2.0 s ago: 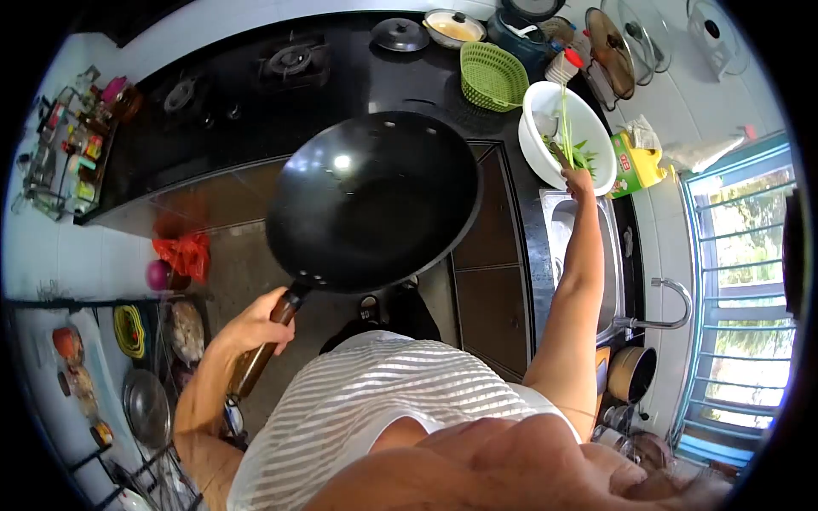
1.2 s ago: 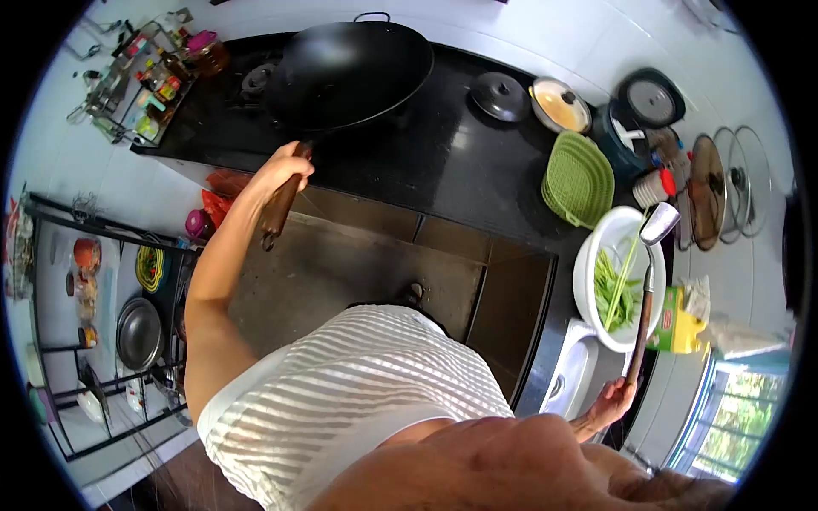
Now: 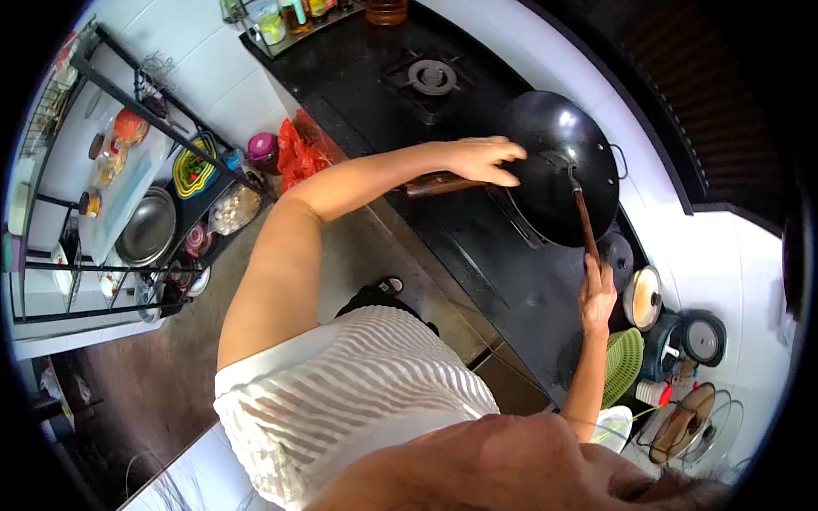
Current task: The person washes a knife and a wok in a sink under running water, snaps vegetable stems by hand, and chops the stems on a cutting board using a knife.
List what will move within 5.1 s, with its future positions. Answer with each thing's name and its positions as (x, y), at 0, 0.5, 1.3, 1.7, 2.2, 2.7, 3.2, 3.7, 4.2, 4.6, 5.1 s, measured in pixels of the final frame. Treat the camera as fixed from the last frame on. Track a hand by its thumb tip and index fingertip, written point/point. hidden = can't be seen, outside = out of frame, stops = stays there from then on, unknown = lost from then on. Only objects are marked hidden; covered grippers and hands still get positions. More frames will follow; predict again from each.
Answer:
metal spatula with wooden handle: (579, 204) (571, 227) (573, 227) (573, 227) (573, 227) hidden hidden hidden hidden hidden hidden
bunch of long green vegetable stems: (593, 443) (593, 443) (593, 443) (593, 443) (592, 444) (595, 433) (626, 498) outside outside outside outside
left hand: (510, 185)/(522, 157) (273, 345)/(295, 464) (529, 444)/(530, 440) (511, 470)/(515, 468) (574, 473)/(574, 482) (556, 471)/(557, 474) outside outside outside outside outside
right hand: (591, 277)/(591, 254) (556, 312)/(576, 297) (439, 478)/(447, 476) outside outside outside outside outside outside outside outside

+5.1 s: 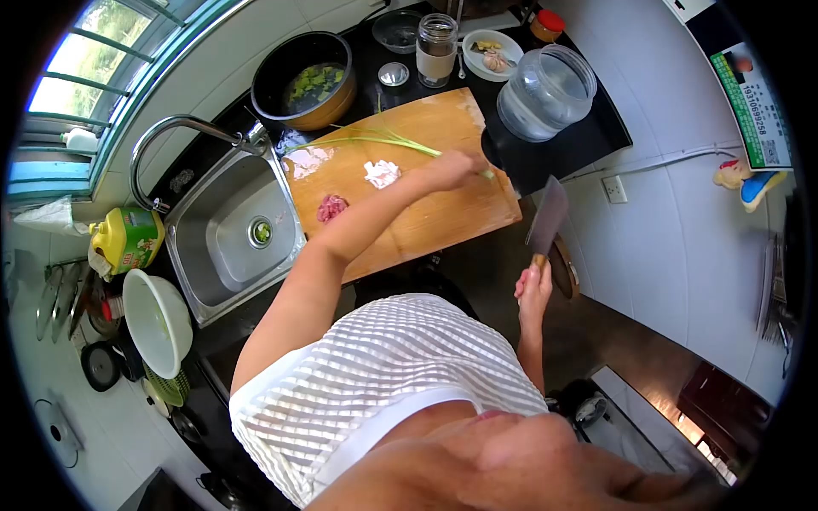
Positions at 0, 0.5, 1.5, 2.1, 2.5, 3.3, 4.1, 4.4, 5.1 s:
cleaver with wooden handle: (547, 224) (499, 150) (197, 299) (275, 229) (422, 162) (377, 175) stops
bunch of long green vegetable stems: (406, 143) (365, 126) (225, 337) (196, 320) (133, 301) (204, 233) stops
chrome faucet handle: (257, 133) (257, 133) (257, 133) (257, 133) (257, 133) (270, 117) (265, 122) stops
left hand: (479, 178)/(486, 172) (385, 135)/(387, 110) (221, 273)/(222, 260) (201, 288)/(200, 277) (114, 308)/(108, 298) (190, 214)/(191, 209) (195, 213)/(196, 208) stops
right hand: (534, 264)/(533, 253) (500, 197)/(512, 177) (233, 281)/(202, 268) (284, 227)/(282, 207) (435, 183)/(454, 170) (256, 108)/(263, 114) (255, 107)/(257, 115) (256, 106)/(258, 115) (255, 114)/(261, 112)

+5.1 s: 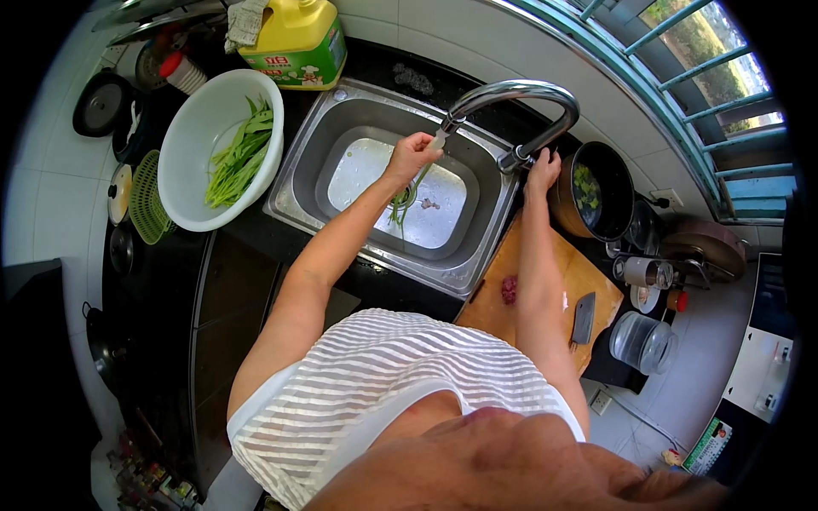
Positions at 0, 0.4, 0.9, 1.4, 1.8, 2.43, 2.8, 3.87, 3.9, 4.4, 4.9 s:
bunch of long green vegetable stems: (417, 181) (418, 177) (409, 178) (412, 177) (424, 165) (422, 157) (420, 162) (431, 165) (432, 164) (391, 121) (416, 175)
left hand: (440, 153)/(439, 146) (434, 160)/(436, 158) (427, 159)/(434, 156) (432, 156)/(437, 158) (426, 146)/(426, 150) (420, 133)/(421, 134) (418, 144)/(423, 127) (427, 131)/(427, 142) (425, 127)/(426, 139) (333, 74)/(343, 80) (430, 142)/(428, 142)
right hand: (544, 152)/(542, 153) (435, 160)/(429, 151) (434, 162)/(432, 158) (434, 159)/(433, 166) (434, 168)/(429, 174) (421, 176)/(419, 169) (415, 161)/(415, 156) (430, 154)/(423, 167) (431, 158)/(423, 170) (460, 210)/(458, 208) (428, 137)/(420, 148)

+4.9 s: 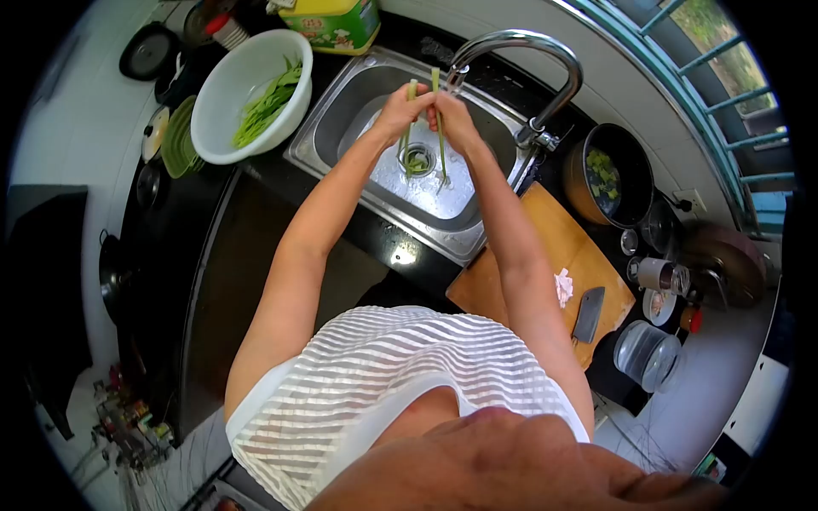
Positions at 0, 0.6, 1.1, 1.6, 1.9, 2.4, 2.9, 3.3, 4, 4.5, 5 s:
bunch of long green vegetable stems: (422, 125) (443, 120) (433, 94) (388, 59) (391, 80) (387, 92) (385, 108) (383, 115) (379, 127) (336, 91) (333, 85)
left hand: (435, 93)/(435, 95) (458, 87)/(460, 91) (436, 53)/(438, 54) (374, 20)/(380, 19) (370, 41)/(381, 36) (356, 56)/(370, 46) (406, 126)/(423, 117) (410, 129)/(420, 120) (389, 118)/(394, 119) (328, 60)/(337, 61) (316, 53)/(324, 54)
right hand: (438, 93)/(430, 103) (455, 124)/(445, 135) (485, 142)/(490, 136) (529, 152)/(547, 149) (546, 121)/(547, 117) (427, 120)/(429, 116) (431, 133)/(433, 131) (424, 141)/(422, 139) (413, 148)/(414, 147) (448, 172)/(448, 175) (464, 162)/(459, 169)

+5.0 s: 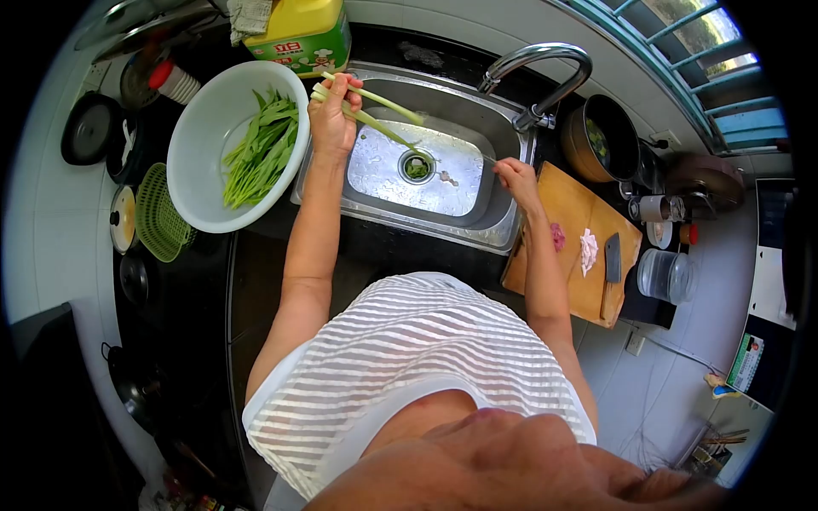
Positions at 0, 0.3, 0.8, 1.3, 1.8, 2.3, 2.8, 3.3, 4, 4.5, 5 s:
bunch of long green vegetable stems: (368, 112) (365, 109) (383, 120) (398, 128) (460, 169) (443, 158) (445, 158) (435, 142) (350, 128) (363, 135) (405, 145)
left hand: (339, 78)/(347, 78) (330, 74)/(338, 74) (350, 80)/(358, 81) (394, 96)/(395, 100) (486, 170)/(484, 162) (469, 160)/(470, 150) (471, 163)/(472, 151) (444, 139)/(447, 134) (321, 104)/(327, 98) (345, 109)/(350, 104) (409, 126)/(417, 124)
right hand: (498, 164)/(494, 171) (518, 155)/(511, 154) (450, 141)/(447, 148) (517, 134)/(512, 138) (507, 135)/(497, 132) (494, 153)/(492, 150) (492, 150)/(487, 156) (488, 142)/(485, 148) (477, 155)/(484, 154) (469, 189)/(470, 184) (427, 144)/(417, 127)

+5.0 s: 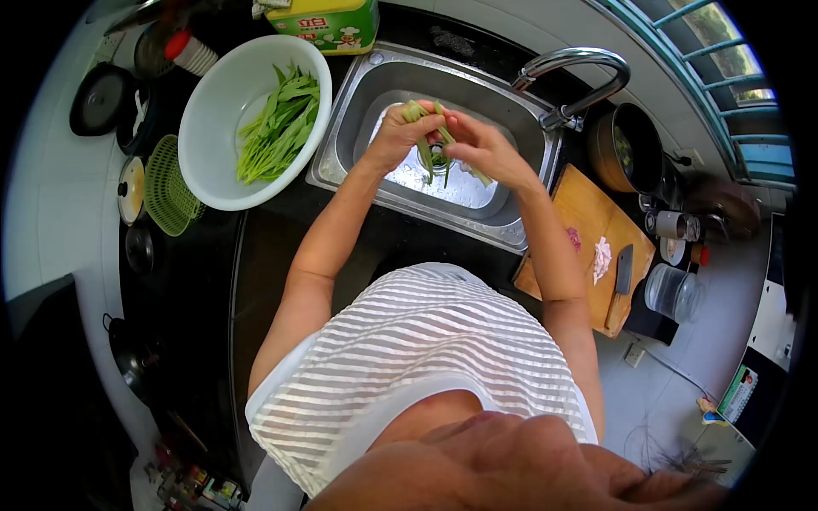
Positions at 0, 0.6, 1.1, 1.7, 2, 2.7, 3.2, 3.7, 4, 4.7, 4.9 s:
bunch of long green vegetable stems: (432, 135) (441, 132) (439, 124) (457, 133) (441, 153) (369, 99) (473, 162) (482, 154) (461, 149) (304, 114) (259, 116)
left hand: (438, 116)/(447, 115) (407, 82)/(426, 80) (420, 99)/(434, 95) (431, 125)/(436, 137) (468, 163)/(477, 150) (339, 73)/(348, 67) (490, 162)/(488, 148) (492, 161)/(493, 151) (477, 150)/(478, 144) (259, 90)/(269, 87) (197, 112)/(208, 104)
right hand: (456, 137)/(446, 117) (462, 164)/(461, 159) (479, 158)/(472, 163) (487, 155)/(478, 159) (478, 163)/(470, 165) (508, 187)/(504, 189) (516, 150)/(515, 152) (515, 149)/(507, 154) (507, 146)/(504, 153) (535, 166)/(541, 172) (529, 163)/(536, 169)

